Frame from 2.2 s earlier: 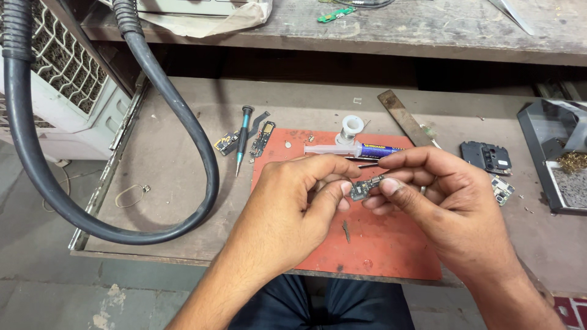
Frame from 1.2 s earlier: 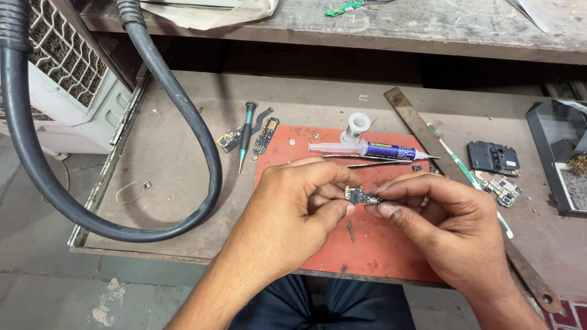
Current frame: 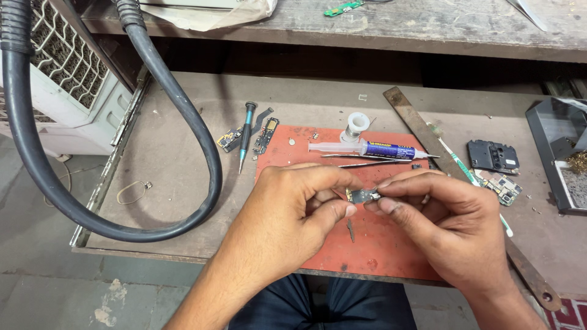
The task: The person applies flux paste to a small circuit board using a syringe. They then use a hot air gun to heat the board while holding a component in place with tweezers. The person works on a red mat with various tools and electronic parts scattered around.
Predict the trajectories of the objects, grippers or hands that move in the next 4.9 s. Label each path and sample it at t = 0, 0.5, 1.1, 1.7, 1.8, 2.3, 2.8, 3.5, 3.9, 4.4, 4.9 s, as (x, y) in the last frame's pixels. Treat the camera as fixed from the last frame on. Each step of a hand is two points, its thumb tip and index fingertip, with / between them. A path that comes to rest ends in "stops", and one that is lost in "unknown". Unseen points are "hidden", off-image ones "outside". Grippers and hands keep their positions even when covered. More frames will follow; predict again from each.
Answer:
small dark circuit board: (363, 196) (361, 187) (355, 187) (362, 182) (362, 184) (378, 169) (378, 166) (373, 172) (371, 180) (366, 180) (349, 202)
tiny black square cover: hidden hidden hidden hidden hidden (349, 189) (290, 122) stops
left hand: (348, 209)/(353, 190) (347, 185)/(349, 172) (346, 187)/(341, 184) (354, 186)/(345, 184) (352, 186)/(344, 184) (341, 197)/(333, 194) (269, 143)/(269, 127) (359, 185)/(366, 158) (357, 194)/(363, 164) (347, 192)/(362, 166) (333, 204)/(342, 194)
right hand: (390, 206)/(385, 191) (384, 211)/(383, 200) (369, 211)/(368, 201) (381, 209)/(385, 199) (381, 211)/(385, 202) (403, 184)/(407, 178) (406, 178)/(404, 157) (405, 175)/(392, 161) (401, 175)/(388, 163) (390, 185)/(383, 166) (366, 206)/(366, 197)

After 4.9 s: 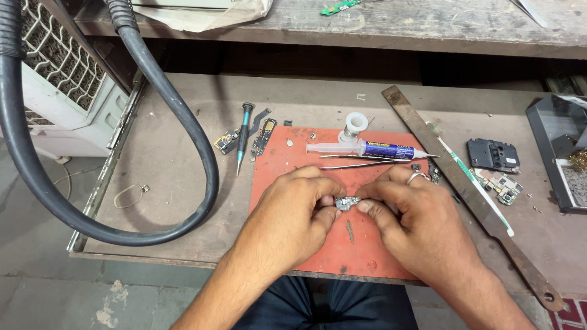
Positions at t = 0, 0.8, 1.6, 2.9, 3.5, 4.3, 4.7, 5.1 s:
flux paste syringe: (365, 149) (365, 149) (364, 149) (459, 157) (443, 170) (439, 175) (438, 177) (438, 179)
left hand: (331, 205)/(340, 195) (331, 209)/(340, 200) (307, 151)/(309, 139) (327, 208)/(344, 188) (335, 198)/(334, 189) (336, 200)/(341, 198) stops
right hand: (364, 206)/(364, 197) (372, 209)/(371, 199) (384, 159)/(368, 135) (441, 177)/(547, 116) (430, 182)/(529, 134) (429, 189)/(526, 142) (427, 193)/(526, 145) (428, 194)/(527, 147)

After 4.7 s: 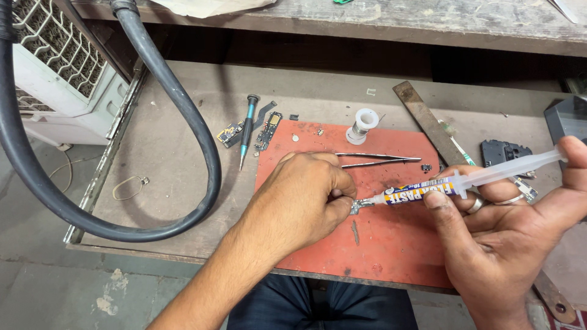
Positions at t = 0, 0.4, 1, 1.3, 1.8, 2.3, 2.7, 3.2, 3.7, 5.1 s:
flux paste syringe: (456, 184) (455, 186) (454, 186) (456, 187) (455, 189) (455, 190) (453, 193) (454, 196) (457, 197) (441, 206)
right hand: (439, 198)/(552, 153) (440, 199)/(554, 155) (439, 200)/(550, 157) (443, 199)/(556, 159) (441, 202)/(556, 162) (441, 203)/(558, 163) (441, 205)/(557, 166) (442, 210)/(555, 174) (443, 210)/(558, 177) (428, 218)/(535, 178)

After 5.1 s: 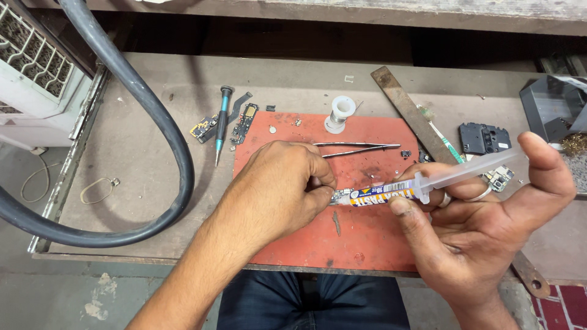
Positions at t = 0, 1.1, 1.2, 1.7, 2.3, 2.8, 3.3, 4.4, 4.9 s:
right hand: (409, 201)/(512, 153) (411, 200)/(519, 157) (411, 200)/(521, 157) (417, 201)/(530, 160) (417, 200)/(530, 159) (413, 200)/(522, 156) (411, 203)/(520, 153) (414, 202)/(525, 163) (414, 204)/(526, 163)

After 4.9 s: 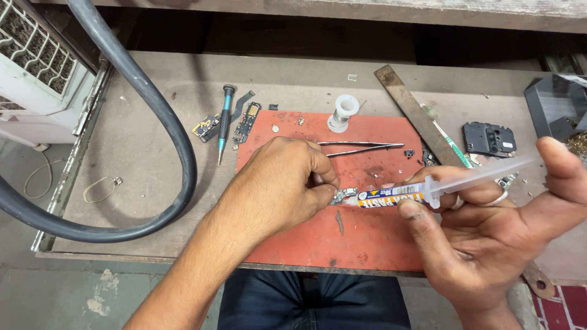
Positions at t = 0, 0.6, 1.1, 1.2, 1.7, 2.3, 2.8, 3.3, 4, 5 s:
flux paste syringe: (430, 191) (427, 192) (428, 192) (428, 192) (431, 192) (444, 186) (437, 187) (433, 188) (435, 187) (441, 183)
right hand: (417, 202)/(532, 161) (414, 203)/(529, 159) (414, 204)/(529, 161) (415, 204)/(530, 160) (419, 203)/(539, 161) (430, 197)/(555, 158) (424, 200)/(541, 158) (420, 199)/(540, 157) (424, 199)/(550, 158) (430, 197)/(555, 156)

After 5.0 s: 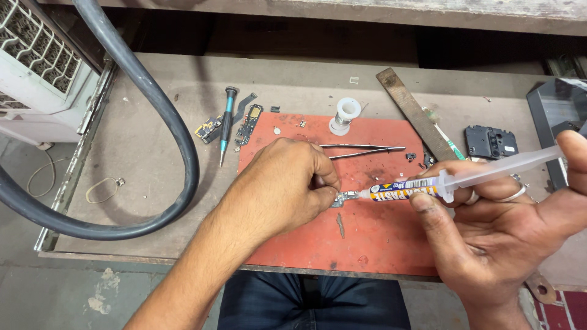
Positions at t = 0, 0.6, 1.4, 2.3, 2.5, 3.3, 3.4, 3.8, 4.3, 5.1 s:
right hand: (433, 199)/(558, 160) (432, 201)/(558, 159) (431, 199)/(559, 161) (430, 198)/(555, 160) (432, 201)/(558, 161) (436, 204)/(562, 160) (438, 206)/(557, 162) (438, 199)/(552, 162) (439, 200)/(538, 164) (436, 200)/(560, 156)

